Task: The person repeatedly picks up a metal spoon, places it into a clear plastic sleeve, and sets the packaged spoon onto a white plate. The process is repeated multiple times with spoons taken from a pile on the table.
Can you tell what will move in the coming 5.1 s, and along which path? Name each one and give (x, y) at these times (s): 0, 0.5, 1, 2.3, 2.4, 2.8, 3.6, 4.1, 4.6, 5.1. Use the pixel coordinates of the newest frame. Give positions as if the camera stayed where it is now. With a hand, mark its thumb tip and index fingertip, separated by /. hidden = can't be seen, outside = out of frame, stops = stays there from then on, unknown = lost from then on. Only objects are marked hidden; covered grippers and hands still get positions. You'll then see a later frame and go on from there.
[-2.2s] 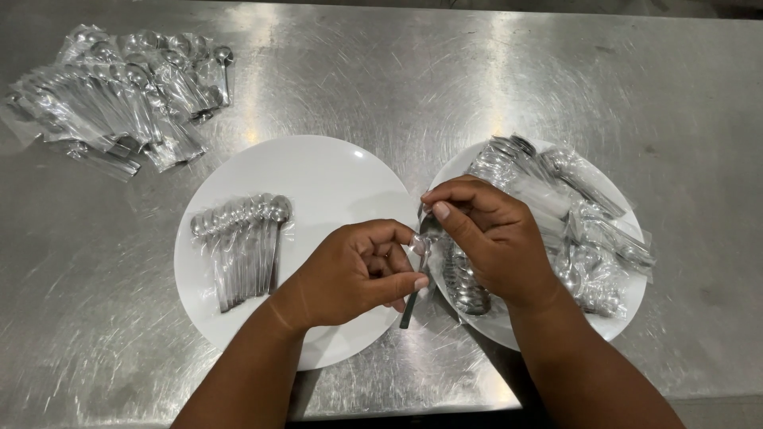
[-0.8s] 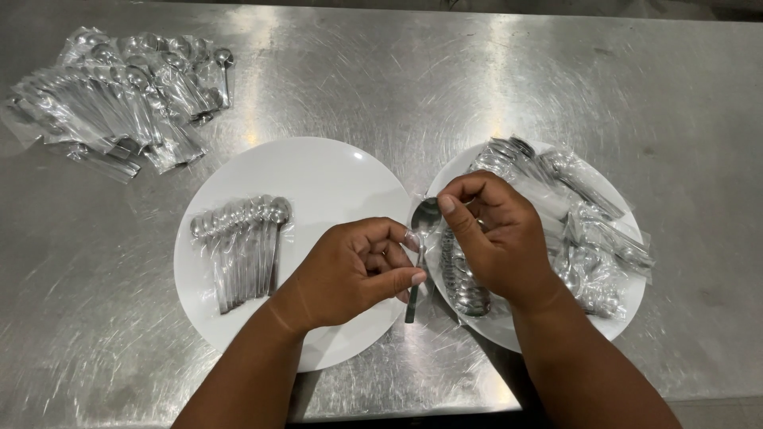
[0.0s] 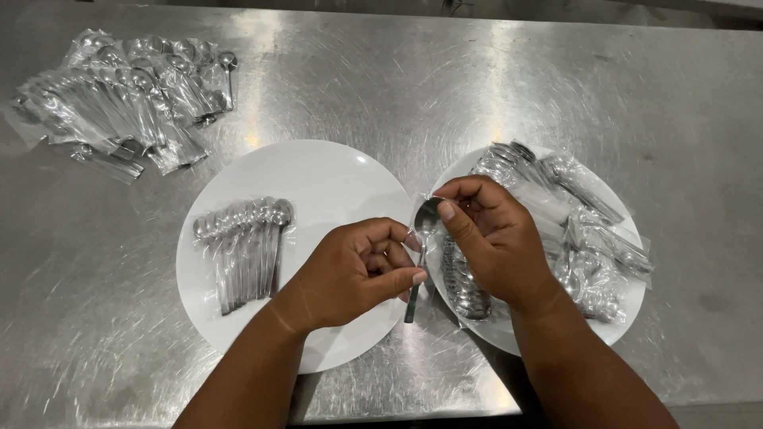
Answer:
metal spoon in clear plastic sleeve: (421, 257) (426, 247) (425, 252) (417, 207) (399, 201) (368, 225) (373, 209) (366, 224) (393, 212) (447, 244)
left hand: (417, 277)/(422, 250) (418, 291)/(423, 255) (410, 273)/(433, 264) (391, 231)/(388, 221) (365, 209)/(364, 202) (353, 189)/(356, 193) (369, 209)/(361, 188) (345, 193)/(344, 183) (373, 202)/(373, 198) (433, 303)/(438, 298)
right hand: (444, 205)/(438, 196) (454, 201)/(447, 193) (472, 205)/(472, 198) (484, 184)/(474, 175) (471, 191)/(469, 176) (404, 283)/(399, 261) (405, 268)/(401, 247) (402, 277)/(395, 257) (437, 255)/(430, 199) (466, 194)/(465, 195)

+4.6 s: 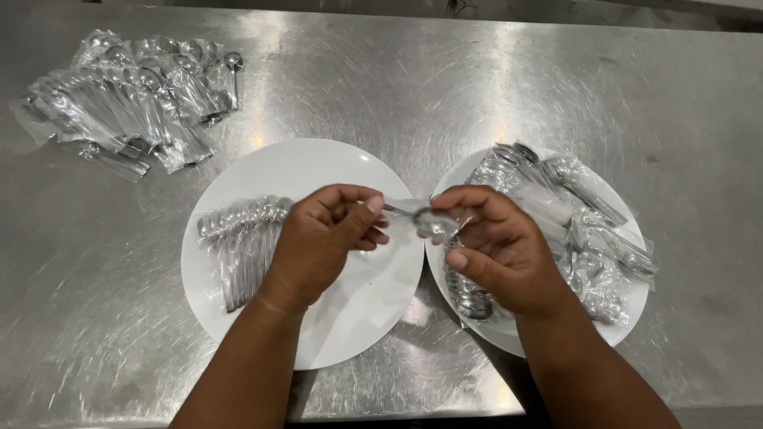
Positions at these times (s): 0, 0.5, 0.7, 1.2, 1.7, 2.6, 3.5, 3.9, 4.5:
metal spoon in clear plastic sleeve: (397, 211) (450, 243) (445, 242) (447, 257) (419, 235) (286, 240) stops
left hand: (377, 201)/(377, 197) (437, 301)/(441, 297) (429, 301)/(434, 301) (415, 319)/(424, 323) (409, 252)/(406, 236) (271, 235)/(280, 242) (288, 218)/(273, 205) (282, 218)/(272, 205) (294, 216)/(278, 200)
right hand: (441, 253)/(434, 197) (469, 194)/(469, 194) (467, 193)/(467, 192) (461, 241)/(455, 218) (433, 225)/(448, 212) (415, 233)/(418, 203) (413, 239)/(412, 215) (413, 238)/(412, 218) (416, 236)/(414, 222)

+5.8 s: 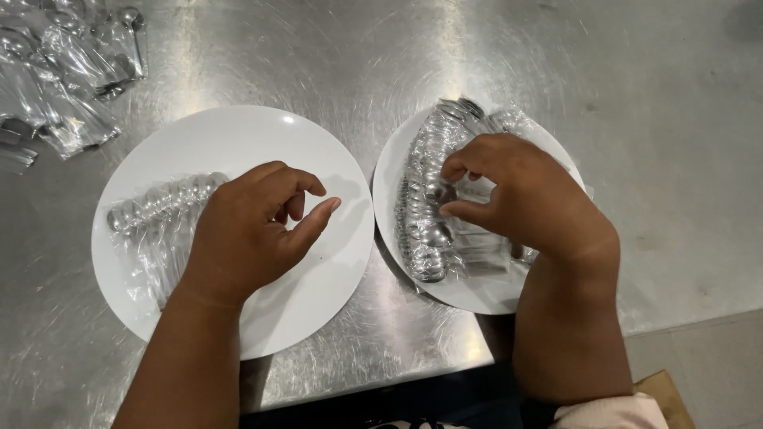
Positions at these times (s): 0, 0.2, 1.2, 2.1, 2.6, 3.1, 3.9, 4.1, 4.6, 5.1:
metal spoon in clear plastic sleeve: (472, 195) (470, 196) (478, 163) (350, 240) (338, 199) (326, 192) (319, 179) (329, 187) (349, 214) (355, 221)
left hand: (330, 202)/(315, 198) (324, 198)/(312, 198) (337, 207)/(325, 201) (334, 254)/(373, 257) (347, 223)/(325, 216) (343, 213)/(323, 205) (333, 202)/(314, 193) (345, 214)/(324, 198) (358, 242)/(351, 216) (357, 250)/(355, 222)
right hand: (446, 214)/(449, 182) (448, 211)/(447, 186) (452, 174)/(463, 130) (383, 212)/(387, 173) (391, 188)/(384, 136) (405, 161)/(406, 121) (393, 147)/(392, 97) (385, 152)/(373, 115) (371, 166)/(365, 141) (384, 147)/(378, 147)

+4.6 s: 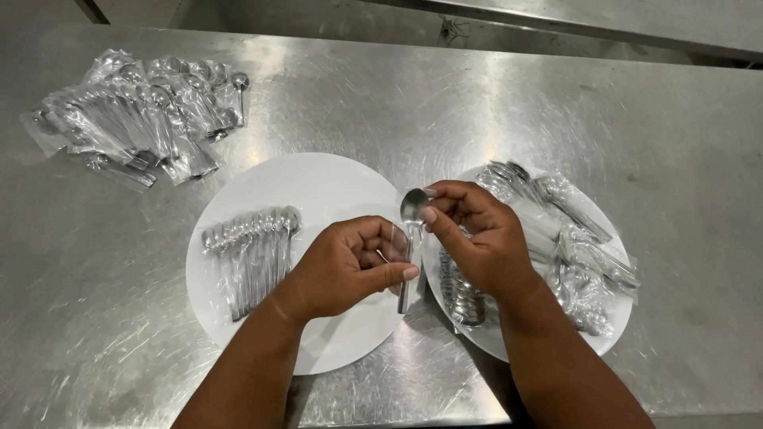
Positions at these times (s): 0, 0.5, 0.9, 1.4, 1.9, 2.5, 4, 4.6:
metal spoon in clear plastic sleeve: (409, 250) (413, 256) (412, 258) (414, 257) (419, 267) (418, 267) (407, 236) (407, 234)
left hand: (414, 275)/(409, 252) (412, 282)/(411, 258) (412, 281)/(409, 259) (413, 280)/(412, 257) (413, 290)/(416, 269) (413, 292)/(415, 272) (410, 261)/(405, 239) (410, 257)/(403, 238)
right hand: (431, 212)/(428, 192) (444, 198)/(438, 197) (455, 195)/(438, 199) (453, 196)/(441, 203) (434, 207)/(428, 212) (437, 206)/(433, 213) (433, 200)/(425, 206) (427, 205)/(420, 208)

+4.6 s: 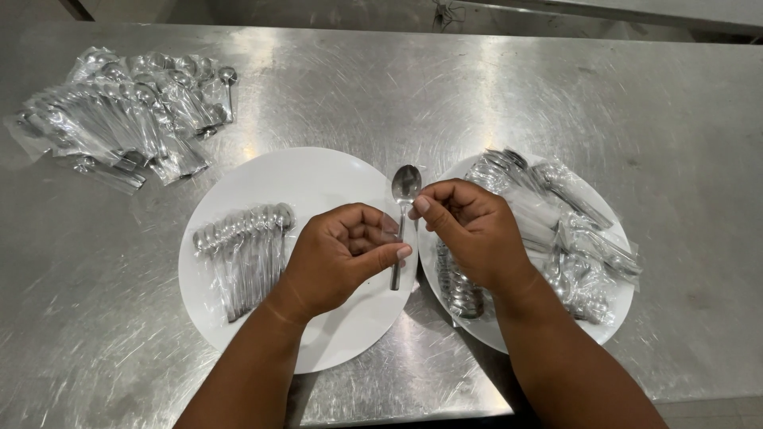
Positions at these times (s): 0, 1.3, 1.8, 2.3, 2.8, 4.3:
metal spoon in clear plastic sleeve: (401, 228) (391, 233) (390, 228) (396, 221) (393, 213) (424, 238)
left hand: (404, 252)/(397, 232) (381, 214)/(380, 216) (375, 209)/(376, 211) (388, 224)/(385, 219) (389, 226)/(383, 212) (418, 287)/(412, 268)
right hand: (420, 198)/(413, 201) (411, 206)/(405, 209) (407, 206)/(402, 207) (416, 203)/(409, 202) (401, 214)/(400, 204) (441, 181)/(450, 177)

